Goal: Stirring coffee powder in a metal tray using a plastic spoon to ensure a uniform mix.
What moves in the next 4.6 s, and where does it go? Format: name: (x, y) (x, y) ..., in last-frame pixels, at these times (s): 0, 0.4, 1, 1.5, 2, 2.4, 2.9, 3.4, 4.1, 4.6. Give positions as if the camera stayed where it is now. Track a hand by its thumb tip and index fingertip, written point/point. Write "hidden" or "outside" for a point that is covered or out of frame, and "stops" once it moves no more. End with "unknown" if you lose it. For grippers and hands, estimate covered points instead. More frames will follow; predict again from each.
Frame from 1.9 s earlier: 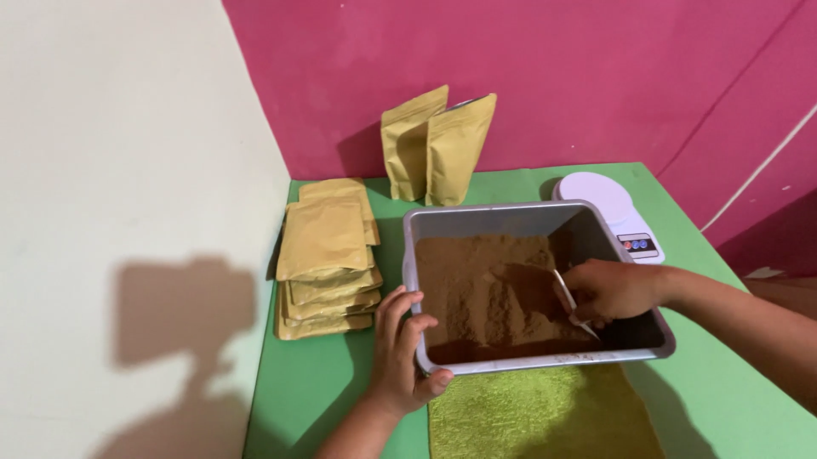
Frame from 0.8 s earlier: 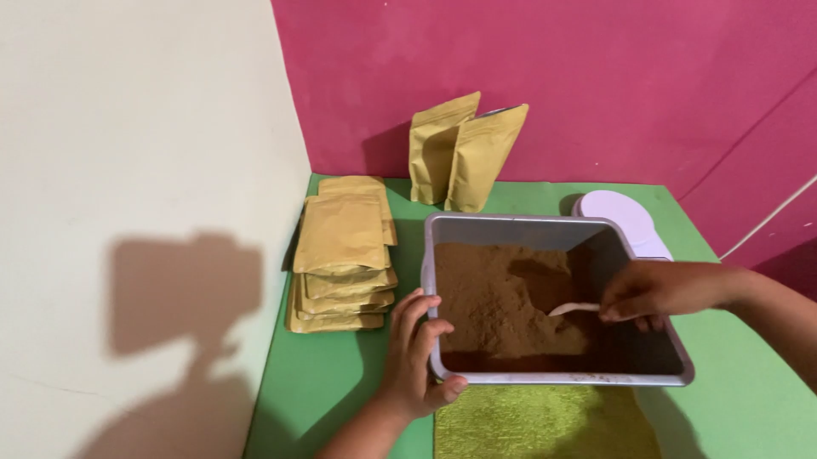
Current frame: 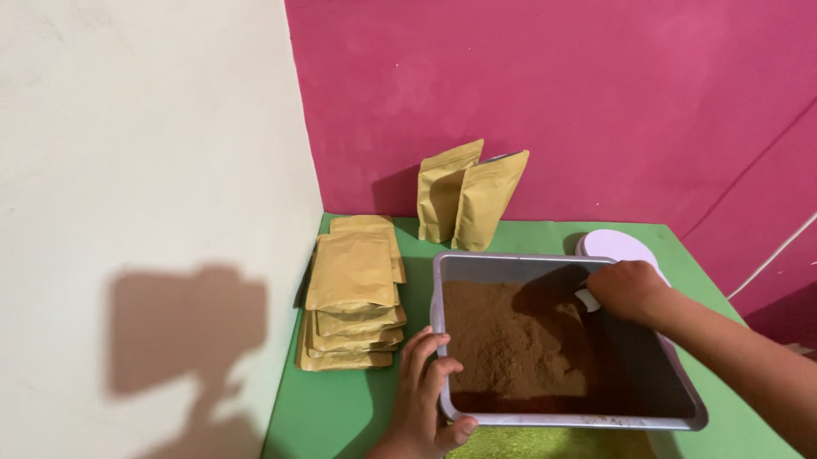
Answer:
white plastic spoon: (590, 297) (546, 293) (478, 287) (463, 280) (470, 292) (464, 316) (482, 296) (455, 321) (457, 333) (484, 298)
right hand: (607, 294)/(608, 301) (521, 294)/(519, 297) (501, 291)/(493, 289) (487, 291)/(481, 288) (488, 294)/(486, 293) (485, 317)/(487, 322) (500, 298)/(494, 299) (475, 326)/(475, 333) (479, 337)/(468, 344) (524, 296)/(494, 295)

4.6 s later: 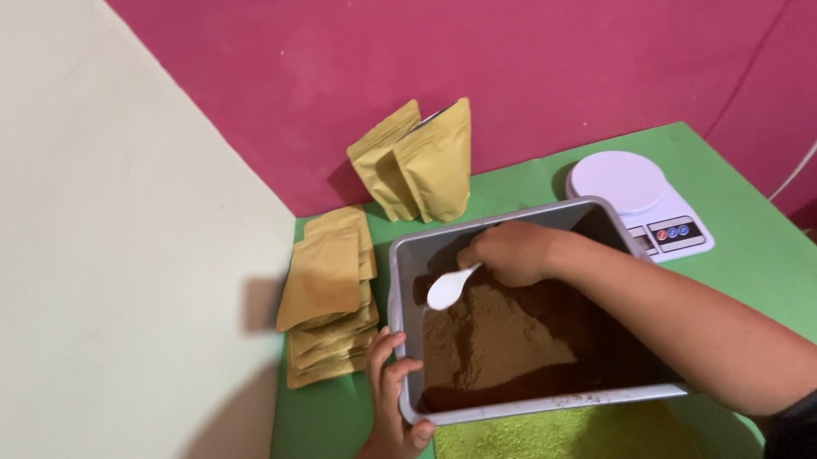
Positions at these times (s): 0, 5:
white plastic spoon: (457, 280) (477, 285)
left hand: (422, 422)/(422, 369) outside/(358, 358)
right hand: (499, 269)/(469, 273) (491, 299)/(465, 280)

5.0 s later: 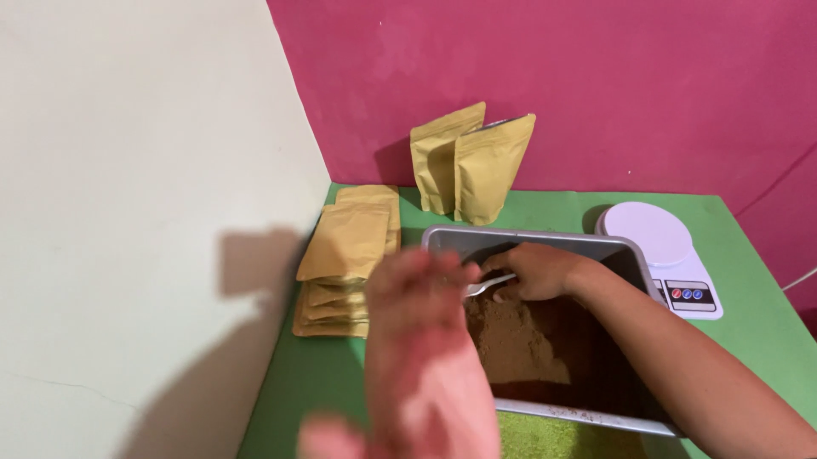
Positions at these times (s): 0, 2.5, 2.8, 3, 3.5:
white plastic spoon: (490, 283) (480, 289) (480, 289) (452, 294) hidden
right hand: (501, 299)/(480, 276) (489, 301)/(477, 276) (512, 299)/(506, 267) (528, 277)/(527, 281) (493, 299)/(494, 297)

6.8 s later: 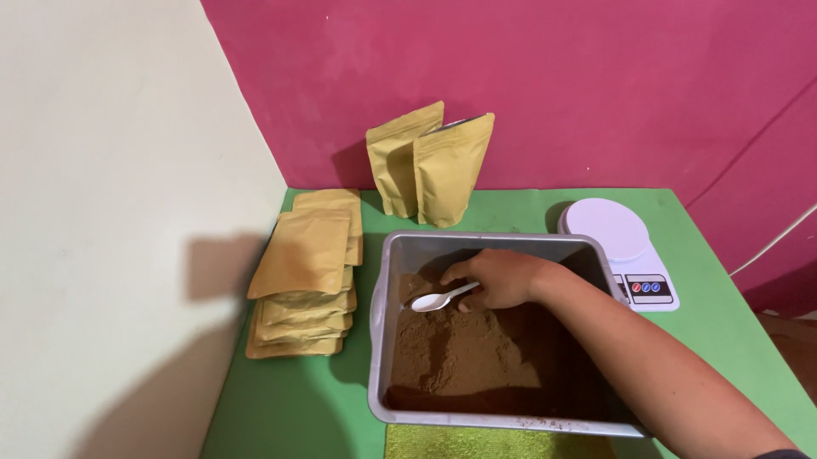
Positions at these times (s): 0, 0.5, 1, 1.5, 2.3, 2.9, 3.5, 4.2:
white plastic spoon: (444, 297) (444, 296) (440, 269) (442, 279) (426, 321) (433, 288) (434, 277) (430, 327)
right hand: (459, 308)/(441, 282) (457, 305)/(441, 280) (462, 271)/(453, 272) (461, 272)/(464, 273) (442, 305)/(433, 311) (450, 282)/(453, 283) (456, 274)/(461, 278) (441, 320)/(429, 327)

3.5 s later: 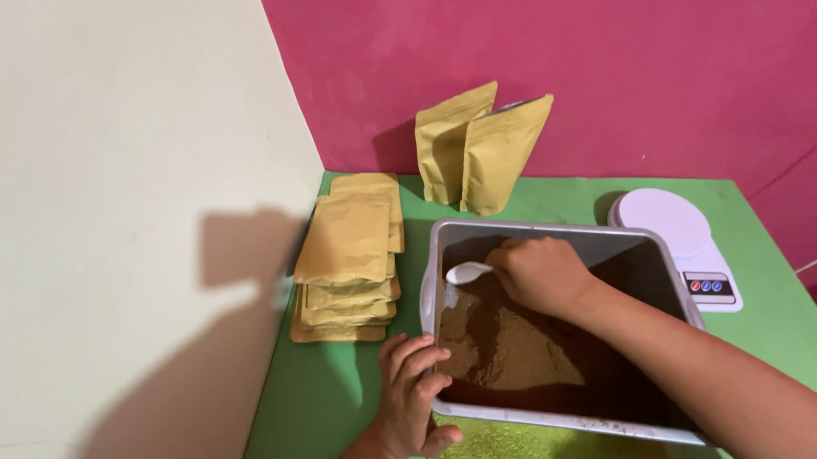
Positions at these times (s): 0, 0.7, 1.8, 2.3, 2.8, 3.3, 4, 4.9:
white plastic spoon: (477, 269) (473, 321) (485, 292) (519, 344) (516, 335) (512, 325) (507, 287) (567, 300)
right hand: (501, 267)/(506, 271) (486, 314)/(473, 319) (502, 298)/(502, 301) (530, 321)/(533, 326) (542, 288)/(542, 280) (513, 310)/(518, 316) (519, 295)/(526, 292) (573, 286)/(575, 290)

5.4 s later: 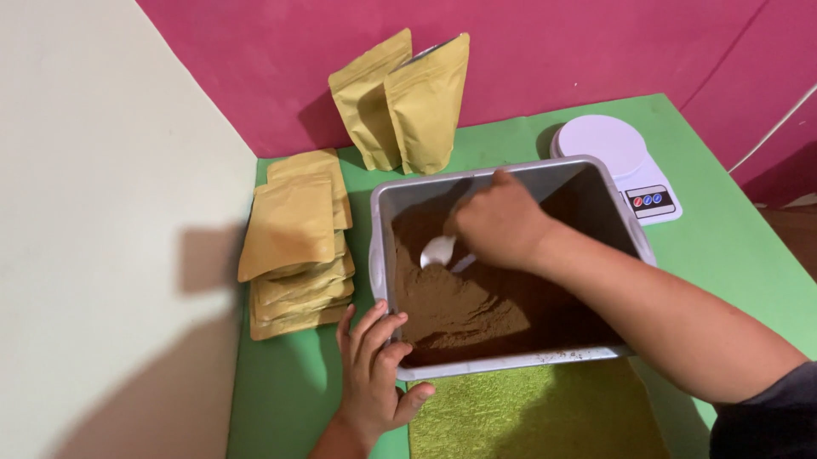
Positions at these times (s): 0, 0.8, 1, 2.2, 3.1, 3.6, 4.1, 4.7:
white plastic spoon: (444, 246) (418, 304) (451, 312) (482, 280) (546, 189) (563, 212) (554, 217) (579, 233)
right hand: (475, 237)/(461, 243) (435, 290)/(428, 294) (452, 300)/(447, 306) (483, 253)/(491, 257) (584, 186)/(581, 197) (588, 207)/(588, 217) (580, 200)/(583, 215) (602, 217)/(593, 220)

